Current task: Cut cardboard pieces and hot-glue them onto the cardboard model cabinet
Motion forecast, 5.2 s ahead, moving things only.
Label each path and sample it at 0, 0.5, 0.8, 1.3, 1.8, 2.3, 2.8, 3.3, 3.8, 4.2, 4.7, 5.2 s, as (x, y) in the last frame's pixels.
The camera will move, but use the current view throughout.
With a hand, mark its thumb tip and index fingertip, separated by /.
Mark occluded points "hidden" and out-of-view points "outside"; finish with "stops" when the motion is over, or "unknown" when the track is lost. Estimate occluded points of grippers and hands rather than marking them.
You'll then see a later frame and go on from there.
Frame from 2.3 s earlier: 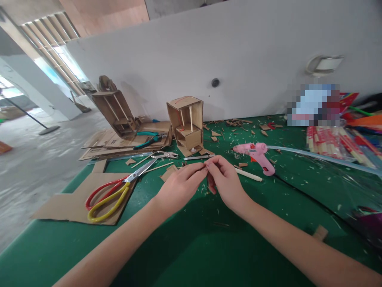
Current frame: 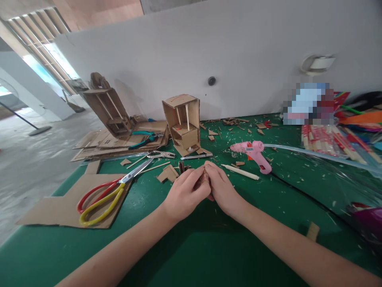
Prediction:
small cardboard piece with a hole: (205, 173) (205, 173) (206, 174) (205, 175) (206, 175) (197, 163) (190, 152) (190, 157) (192, 160) (191, 157) (193, 160) (195, 162)
left hand: (204, 182)/(211, 181) (206, 182)/(211, 182) (206, 183)/(210, 184) (205, 183)/(211, 183) (206, 184)/(211, 184) (197, 171)/(204, 167) (187, 157)/(189, 152) (188, 162)/(190, 158) (190, 162)/(194, 160) (187, 161)/(191, 157) (191, 162)/(194, 158) (191, 166)/(195, 162)
right hand: (204, 164)/(207, 176) (204, 164)/(207, 176) (204, 165)/(208, 176) (204, 165)/(209, 177) (205, 165)/(207, 176) (205, 161)/(205, 174) (201, 167)/(196, 168) (199, 158)/(201, 174) (202, 173)/(205, 175) (200, 159)/(203, 172) (213, 163)/(207, 166) (199, 164)/(204, 176)

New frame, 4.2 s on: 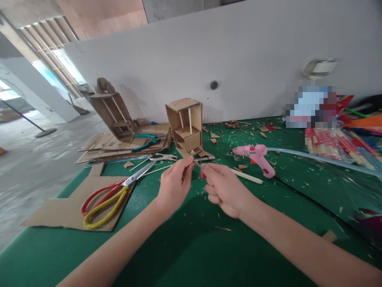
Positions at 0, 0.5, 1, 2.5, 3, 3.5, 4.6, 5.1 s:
small cardboard piece with a hole: (194, 161) (196, 163) (198, 166) (192, 163) (193, 163) (195, 166) (192, 172) (188, 172)
thin wooden stick: (198, 165) (200, 161) (201, 167) (199, 164) (201, 161) (199, 167) (197, 172) (194, 174)
left hand: (190, 164)/(194, 160) (193, 166)/(197, 162) (194, 169)/(198, 166) (197, 170)/(193, 152) (193, 164)/(190, 166) (194, 172)/(194, 168) (195, 177)/(194, 173) (193, 180)/(195, 174)
right hand: (203, 162)/(206, 176) (215, 167)/(210, 170) (202, 167)/(207, 179) (200, 164)/(203, 179) (211, 165)/(207, 165) (198, 170)/(204, 187) (199, 175)/(205, 188) (196, 176)/(202, 190)

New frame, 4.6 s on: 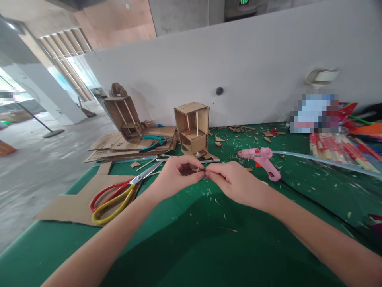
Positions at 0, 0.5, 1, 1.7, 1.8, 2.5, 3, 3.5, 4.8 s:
small cardboard piece with a hole: (202, 170) (199, 169) (191, 157) (202, 166) (202, 167) (197, 159) stops
thin wooden stick: (206, 171) (204, 172) (213, 152) (213, 157) (212, 159) (205, 161) stops
left hand: (205, 175)/(204, 171) (203, 177)/(205, 171) (198, 171)/(191, 152) (206, 168)/(208, 170) (206, 171)/(208, 172) (201, 161)/(200, 157) stops
right hand: (208, 173)/(214, 185) (206, 173)/(212, 187) (206, 159)/(209, 166) (208, 165)/(209, 170) (209, 168)/(209, 173) (212, 168)/(211, 171) (212, 168)/(212, 173) stops

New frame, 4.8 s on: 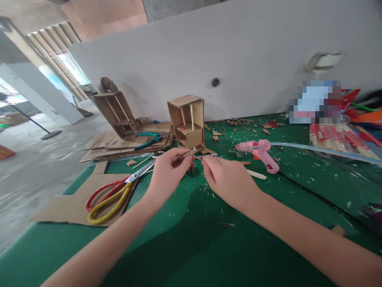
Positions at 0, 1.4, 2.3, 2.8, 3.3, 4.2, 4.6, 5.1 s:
small cardboard piece with a hole: (190, 152) hidden (202, 158) (201, 156) (199, 173) (202, 178) (198, 176) (191, 191)
thin wooden stick: (199, 158) hidden (204, 158) hidden hidden (206, 178) (202, 177) (201, 193)
left hand: (195, 156)/(194, 154) (198, 170)/(205, 161) (197, 163)/(201, 155) (196, 157)/(185, 135) (206, 186)/(201, 181) (196, 181)/(202, 184) (198, 181)/(193, 179) (189, 194)/(191, 193)
right hand: (206, 164)/(207, 170) (216, 175)/(208, 175) (206, 161)/(204, 169) (208, 159)/(208, 163) (204, 175)/(212, 183) (205, 180)/(226, 187) (207, 177)/(223, 189) (208, 192)/(226, 211)

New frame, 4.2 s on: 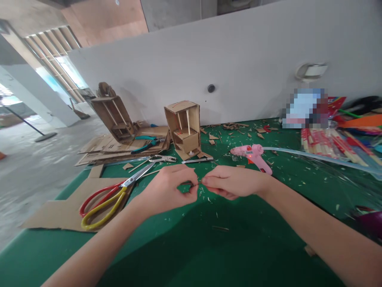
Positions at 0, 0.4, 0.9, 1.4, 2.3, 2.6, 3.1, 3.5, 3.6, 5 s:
small cardboard piece with a hole: (196, 183) (192, 180) (186, 195) (184, 199) (176, 188) (173, 185) (205, 183) (209, 189) (209, 189) (208, 195)
thin wooden stick: (200, 183) (196, 181) (195, 197) (197, 203) (192, 213) (214, 178) hidden hidden hidden (202, 183)
left hand: (190, 185)/(196, 188) (193, 185)/(187, 183) (184, 198)/(186, 197) (185, 204)/(183, 199) (166, 203)/(165, 202) (178, 194)/(173, 186) (208, 187)/(204, 184) (212, 192)/(209, 193) (213, 193)/(209, 194) (210, 198)/(205, 197)
right hand: (200, 185)/(220, 191) (201, 182)/(216, 193) (202, 196)/(219, 214) (210, 207)/(217, 217) (215, 221)/(229, 244) (224, 187)/(231, 201) (210, 186)/(207, 184) (207, 187)/(211, 192) (207, 187)/(211, 192) (209, 196)/(206, 198)

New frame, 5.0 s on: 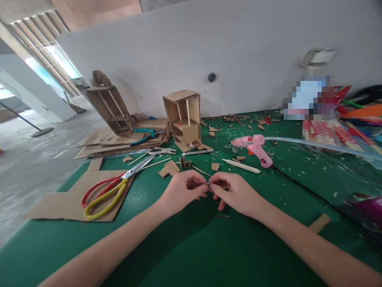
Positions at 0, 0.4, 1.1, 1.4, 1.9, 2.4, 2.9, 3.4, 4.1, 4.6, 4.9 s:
left hand: (210, 187)/(206, 186) (204, 186)/(206, 189) (202, 194)/(212, 194) (203, 195)/(211, 197) (206, 195)/(211, 195) (207, 193)/(215, 190) (203, 189)/(209, 189) (210, 189)/(212, 187) (209, 189)/(212, 187) (205, 187)/(208, 187) (202, 187)/(210, 187)
right hand: (210, 185)/(206, 187) (212, 191)/(213, 186) (213, 189)/(211, 191) (217, 191)/(215, 196) (214, 190)/(212, 193) (212, 194)/(211, 191) (215, 188)/(210, 183) (215, 189)/(211, 186) (213, 187)/(211, 185) (211, 185)/(204, 185) (211, 184)/(203, 185)

